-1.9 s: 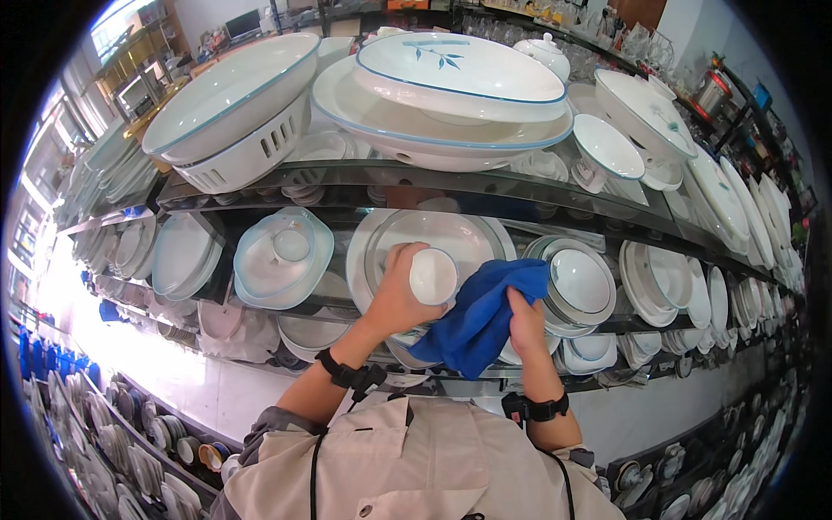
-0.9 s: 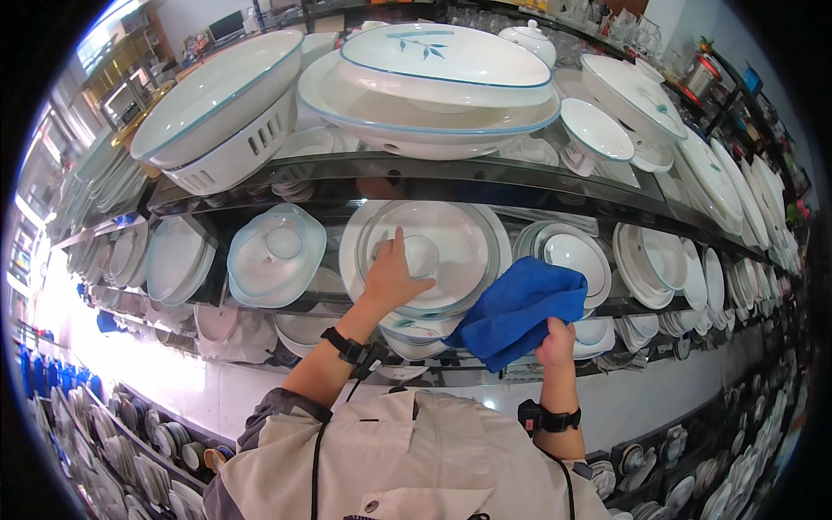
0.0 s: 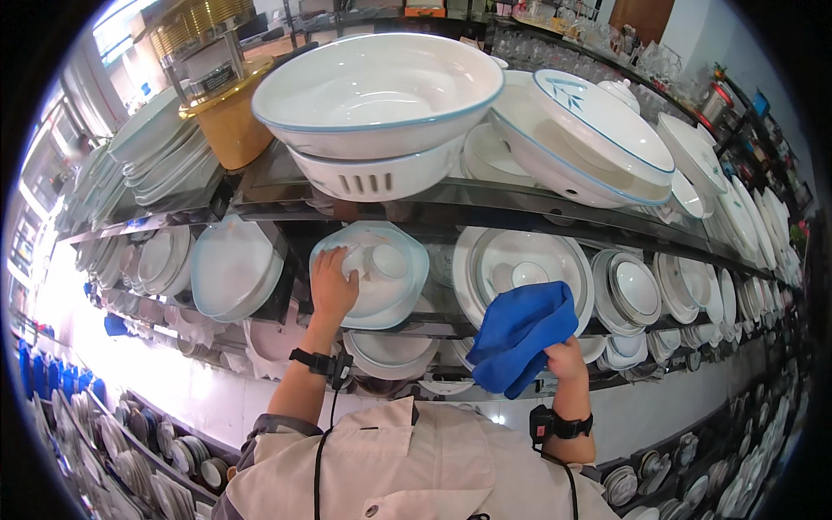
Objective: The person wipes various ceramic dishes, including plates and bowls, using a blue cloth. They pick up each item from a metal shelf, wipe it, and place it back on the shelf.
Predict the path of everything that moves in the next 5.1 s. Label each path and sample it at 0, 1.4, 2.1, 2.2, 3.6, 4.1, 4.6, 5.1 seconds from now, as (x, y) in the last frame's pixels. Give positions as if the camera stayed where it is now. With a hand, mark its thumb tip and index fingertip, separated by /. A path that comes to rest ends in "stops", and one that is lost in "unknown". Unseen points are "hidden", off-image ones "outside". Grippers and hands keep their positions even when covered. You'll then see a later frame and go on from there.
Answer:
blue cloth: (523, 335) (450, 369) (501, 438) (502, 438) (394, 463) (361, 470) (352, 456) (357, 454)
small white bowl: (387, 260) (415, 378) (463, 471) (462, 471) (359, 484) (330, 475) (312, 481) (295, 469)
left hand: (352, 273)/(344, 249) (404, 411)/(420, 408) (473, 502)/(479, 450) (473, 502)/(476, 452) (375, 507)/(352, 478) (345, 493)/(335, 476) (328, 485)/(317, 471) (315, 481)/(274, 453)
right hand: (536, 340)/(531, 310) (437, 386)/(437, 362) (478, 460)/(482, 436) (477, 461)/(482, 437) (373, 468)/(373, 435) (352, 458)/(356, 427) (327, 466)/(332, 444) (344, 457)/(347, 440)

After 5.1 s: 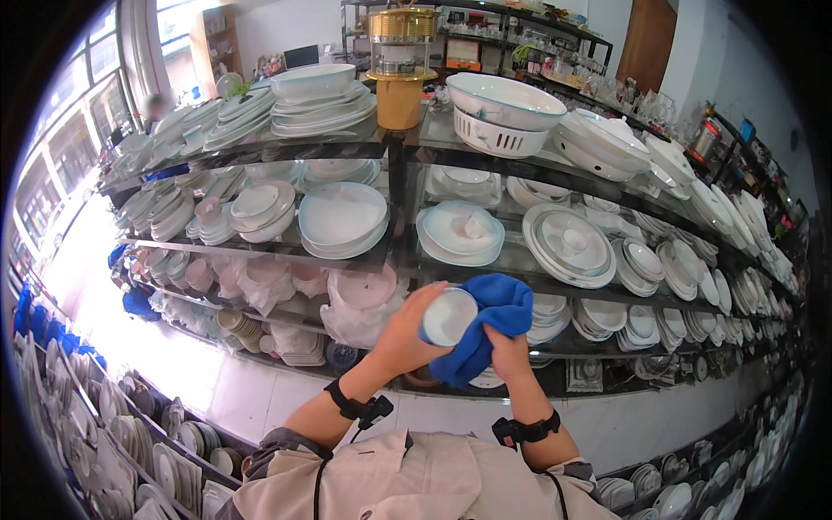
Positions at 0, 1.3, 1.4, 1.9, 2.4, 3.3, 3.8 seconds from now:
blue cloth: (489, 318) (563, 329) (571, 326) (622, 297) (623, 284) (615, 275) (570, 267)
small white bowl: (449, 317) (542, 309) (554, 287) (575, 233) stops
left hand: (453, 347)/(444, 289) (540, 349)/(537, 283) (558, 322)/(543, 266) (580, 253)/(558, 222) (579, 247)/(555, 221) (571, 256)/(549, 221) (485, 241)/(477, 210)
right hand: (478, 324)/(480, 307) (555, 329)/(560, 310) (574, 317)/(579, 303) (624, 292)/(624, 284) (627, 281)/(625, 272) (615, 275)/(610, 259) (575, 271)/(561, 248)

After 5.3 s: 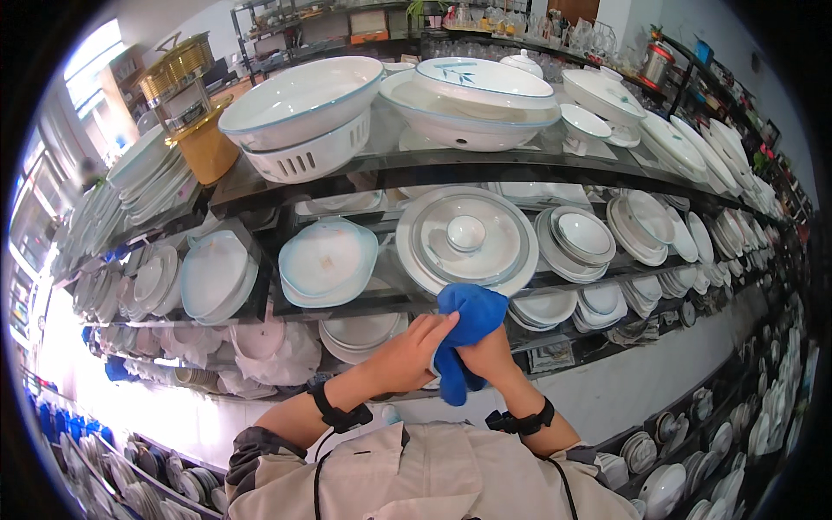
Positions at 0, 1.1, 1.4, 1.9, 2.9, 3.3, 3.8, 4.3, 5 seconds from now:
blue cloth: (467, 325) (501, 381) (496, 366) (465, 383) (215, 456) (212, 477) (202, 481) (247, 488) (340, 384)
small white bowl: (437, 351) (494, 392) (474, 401) (439, 418) (208, 500) (204, 516) (197, 518) (188, 500) (293, 414)
left hand: (429, 370)/(458, 315) (485, 407)/(509, 368) (480, 410)/(484, 360) (451, 437)/(448, 376) (229, 493)/(180, 478) (227, 514)/(177, 491) (208, 508)/(176, 499) (222, 502)/(167, 485) (328, 426)/(271, 382)
right hand: (449, 329)/(452, 308) (489, 373)/(489, 356) (476, 378)/(477, 353) (447, 396)/(443, 369) (219, 472)/(207, 453) (216, 489)/(199, 476) (203, 498)/(188, 486) (209, 455)/(205, 455) (330, 393)/(320, 360)

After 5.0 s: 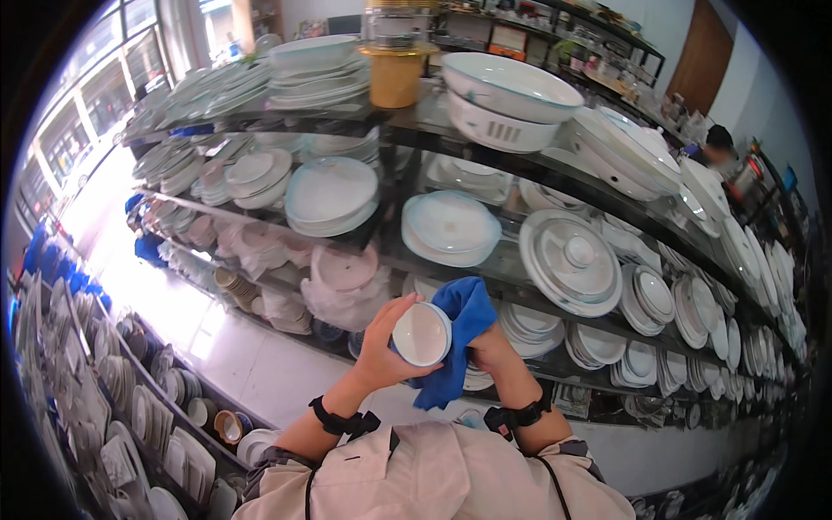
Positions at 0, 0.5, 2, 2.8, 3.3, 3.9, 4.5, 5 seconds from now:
blue cloth: (460, 328) (592, 312) (614, 295) (487, 265) (480, 276) (485, 274) (514, 328) (532, 315)
small white bowl: (421, 334) (565, 281) (581, 245) stops
squarish white plate with light-blue rim: (450, 224) (450, 224) (450, 224) (449, 226) (451, 230) (454, 225) (468, 281) (525, 297)
left hand: (438, 361)/(417, 295) (568, 308)/(561, 255) (549, 255)/(534, 225) (420, 237)/(403, 225) (423, 238)/(407, 223) (418, 230)/(408, 211) (432, 284)/(455, 273) (497, 324)/(502, 302)
right hand: (450, 332)/(446, 301) (598, 302)/(597, 291) (622, 293)/(612, 272) (478, 247)/(486, 253) (473, 253)/(485, 263) (486, 253)/(491, 251) (514, 315)/(513, 309) (488, 347)/(486, 323)

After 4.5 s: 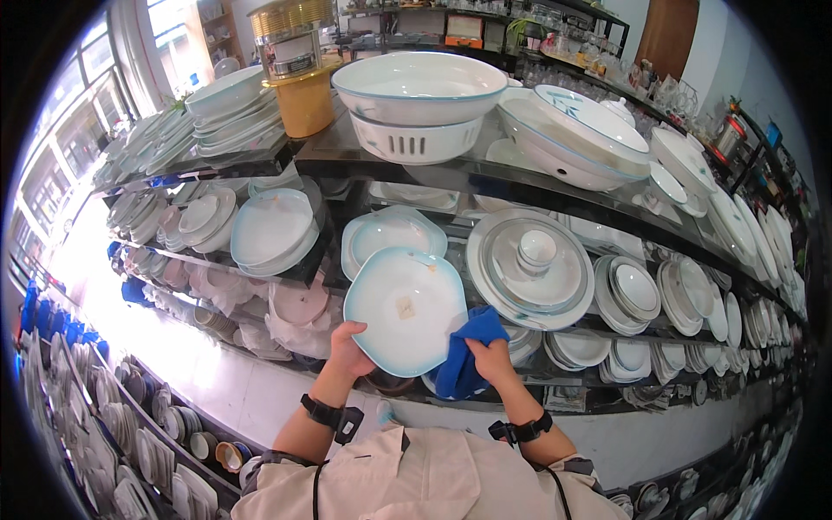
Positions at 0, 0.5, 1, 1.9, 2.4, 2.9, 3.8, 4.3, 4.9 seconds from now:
blue cloth: (468, 351) (474, 345) (455, 365) (348, 382) (353, 381) (376, 414) (369, 411) (386, 426) (378, 417)
squarish white plate with light-blue rim: (406, 311) (461, 331) (399, 343) (346, 381) (290, 362) (291, 376) (321, 346) (323, 385) (329, 360)
left hand: (360, 323)/(390, 303) (425, 366)/(439, 333) (352, 361)/(378, 330) (298, 380)/(336, 366) (263, 388)/(286, 351) (240, 375)/(276, 349) (296, 384)/(302, 348) (290, 395)/(298, 358) (304, 382)/(303, 348)
right hand: (466, 337)/(465, 330) (426, 384)/(421, 359) (443, 375)/(436, 357) (321, 398)/(312, 376) (341, 391)/(331, 377) (366, 411)/(365, 372) (379, 386)/(379, 360) (388, 412)/(375, 373) (391, 400)/(382, 362)

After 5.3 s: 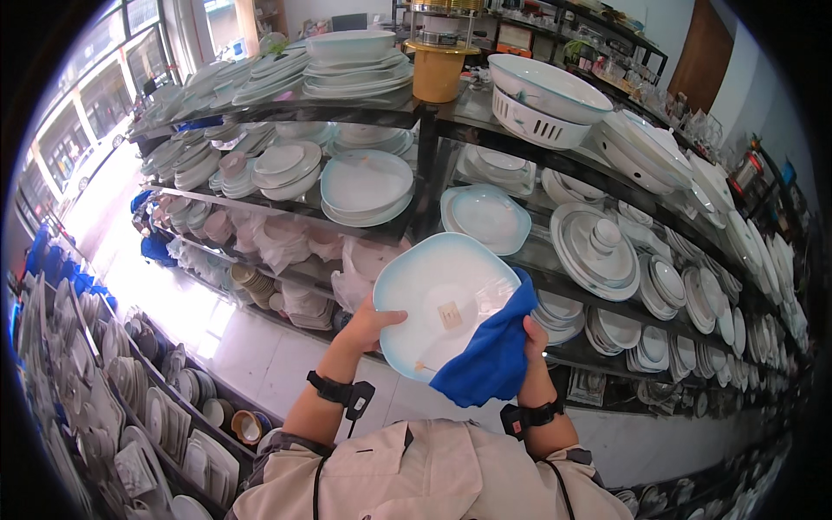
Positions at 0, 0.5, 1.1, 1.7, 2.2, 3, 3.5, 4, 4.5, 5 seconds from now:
blue cloth: (491, 351) (474, 341) (469, 296) (424, 256) (399, 227) (393, 226) (392, 224) (410, 221) (486, 239) (507, 249)
squarish white plate with light-blue rim: (447, 309) (424, 307) (403, 259) (374, 216) (365, 189) (370, 189) (369, 188) stops
left hand: (405, 317)/(410, 286) (383, 314)/(391, 281) (361, 256)/(363, 246) (346, 221)/(341, 212) (335, 195)/(323, 188) (344, 189)/(334, 178) (344, 190)/(333, 178) (340, 185)/(327, 175) (414, 204)/(413, 205) (457, 227)/(443, 223)
right hand: (521, 321)/(490, 301) (502, 296)/(472, 279) (464, 239)/(449, 236) (421, 234)/(417, 228) (406, 203)/(404, 200) (398, 206)/(406, 209) (396, 206)/(406, 211) (415, 209)/(420, 203) (491, 226)/(496, 220) (504, 237)/(522, 238)

